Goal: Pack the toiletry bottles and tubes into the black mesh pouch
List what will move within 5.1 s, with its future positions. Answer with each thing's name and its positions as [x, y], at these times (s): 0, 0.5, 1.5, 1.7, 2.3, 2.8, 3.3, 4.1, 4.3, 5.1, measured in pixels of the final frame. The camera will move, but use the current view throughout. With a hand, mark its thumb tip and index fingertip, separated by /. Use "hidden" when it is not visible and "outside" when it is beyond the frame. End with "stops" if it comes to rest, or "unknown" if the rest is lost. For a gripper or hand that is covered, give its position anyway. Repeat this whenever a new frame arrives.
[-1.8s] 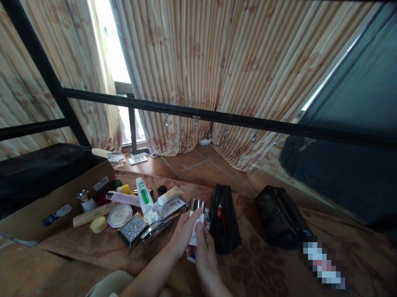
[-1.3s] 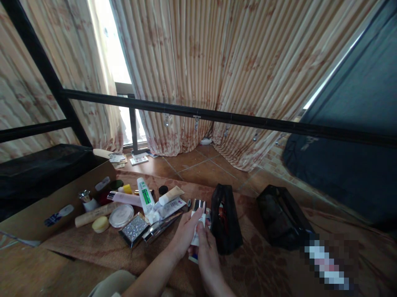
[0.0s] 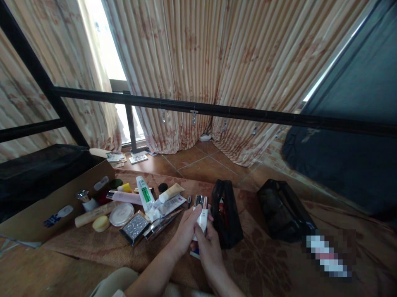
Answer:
white bottle with metallic cap: [200, 218] [201, 218] [201, 217] [201, 217] [201, 218] [200, 218] [201, 218] [202, 224] [204, 227] [226, 217]
left hand: [201, 204]/[212, 214] [200, 204]/[212, 216] [198, 202]/[211, 217] [199, 203]/[210, 217] [196, 202]/[211, 216] [194, 203]/[210, 210] [200, 208]/[209, 209] [203, 208]/[203, 211] [202, 206]/[205, 211] [205, 205]/[210, 209]
right hand: [196, 220]/[194, 216] [196, 220]/[195, 214] [199, 221]/[196, 213] [199, 221]/[195, 214] [202, 220]/[196, 215] [197, 219]/[195, 213] [187, 230]/[189, 220] [199, 221]/[192, 229] [212, 216]/[196, 231] [236, 218]/[211, 217]

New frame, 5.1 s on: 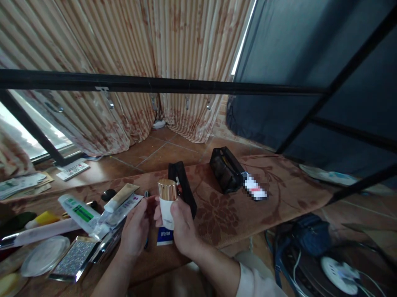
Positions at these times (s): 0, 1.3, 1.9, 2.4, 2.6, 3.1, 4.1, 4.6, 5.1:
white bottle with metallic cap: [167, 204] [209, 175] [201, 179] [203, 181] [205, 179] [205, 181] [202, 183] stops
left hand: [148, 200]/[158, 200] [162, 206]/[167, 200] [163, 206]/[167, 200] [163, 206]/[168, 201] [163, 206]/[168, 201] [165, 206]/[169, 201] stops
right hand: [175, 201]/[154, 210] [217, 173]/[202, 168] [197, 176]/[202, 176] [202, 173]/[202, 174] [205, 172]/[205, 174] [206, 172]/[201, 175] [205, 173]/[198, 175] stops

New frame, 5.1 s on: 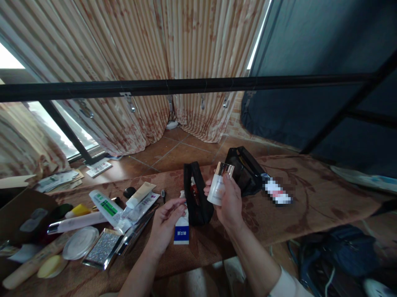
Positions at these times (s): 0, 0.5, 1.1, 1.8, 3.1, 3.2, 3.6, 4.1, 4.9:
white bottle with metallic cap: [220, 184] [219, 184] [219, 185] [218, 185] [219, 185] [219, 185] [177, 229] [175, 224] [172, 225]
left hand: [185, 207]/[187, 202] [185, 207]/[187, 202] [185, 207]/[187, 202] [186, 208]/[188, 202] [185, 207]/[186, 202] [185, 207]/[186, 202] [168, 200]/[172, 195] [160, 203]/[174, 190] [161, 202]/[176, 191]
right hand: [226, 174]/[215, 175] [224, 174]/[214, 176] [222, 175]/[214, 178] [222, 175]/[214, 177] [218, 177]/[213, 179] [217, 178]/[213, 180] [169, 235]/[167, 224] [171, 214]/[168, 221] [170, 215]/[160, 221]

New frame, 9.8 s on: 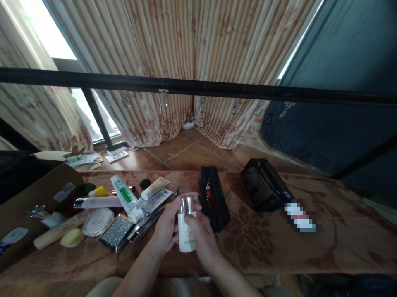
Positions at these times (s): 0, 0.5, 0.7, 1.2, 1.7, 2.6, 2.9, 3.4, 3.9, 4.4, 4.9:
white bottle with metallic cap: [187, 224] [186, 226] [186, 227] [186, 228] [184, 229] [184, 234] [183, 238] [180, 237] [171, 217] [169, 219] [182, 209]
left hand: [183, 198]/[194, 192] [181, 198]/[193, 192] [180, 198]/[194, 194] [181, 198]/[194, 195] [186, 204]/[194, 195] [186, 208]/[199, 212] [187, 213]/[198, 216] [186, 210]/[192, 222] [160, 190]/[170, 191] [152, 187]/[170, 199] [185, 204]/[192, 198]
right hand: [186, 215]/[180, 213] [186, 214]/[180, 213] [189, 213]/[180, 218] [189, 214]/[181, 222] [186, 216]/[180, 219] [181, 219]/[174, 218] [177, 221]/[173, 222] [172, 223]/[172, 224] [171, 221]/[169, 223] [167, 231]/[168, 219] [182, 222]/[181, 221]

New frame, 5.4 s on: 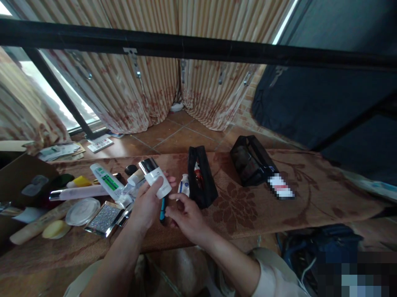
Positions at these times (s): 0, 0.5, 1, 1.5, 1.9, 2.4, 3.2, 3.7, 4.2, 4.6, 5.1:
white bottle with metallic cap: [156, 178] [148, 179] [148, 180] [156, 183] stops
white and blue toothpaste tube: [184, 189] [184, 189] [181, 192] [174, 190] [171, 190] [171, 189] [171, 195] stops
left hand: [165, 179]/[168, 176] [160, 178]/[159, 177] [160, 180]/[158, 179] [167, 182]/[166, 183] [167, 181]/[166, 182] [166, 180]/[166, 183] [160, 176]/[167, 179] [160, 177]/[166, 182] [161, 176]/[166, 184] stops
right hand: [166, 208]/[167, 200] [169, 233]/[166, 223] [169, 227]/[171, 220] [168, 223]/[166, 218] [162, 223]/[162, 218] [162, 218]/[162, 220] [140, 244]/[152, 231] [139, 245]/[152, 231] [142, 241]/[154, 234] stops

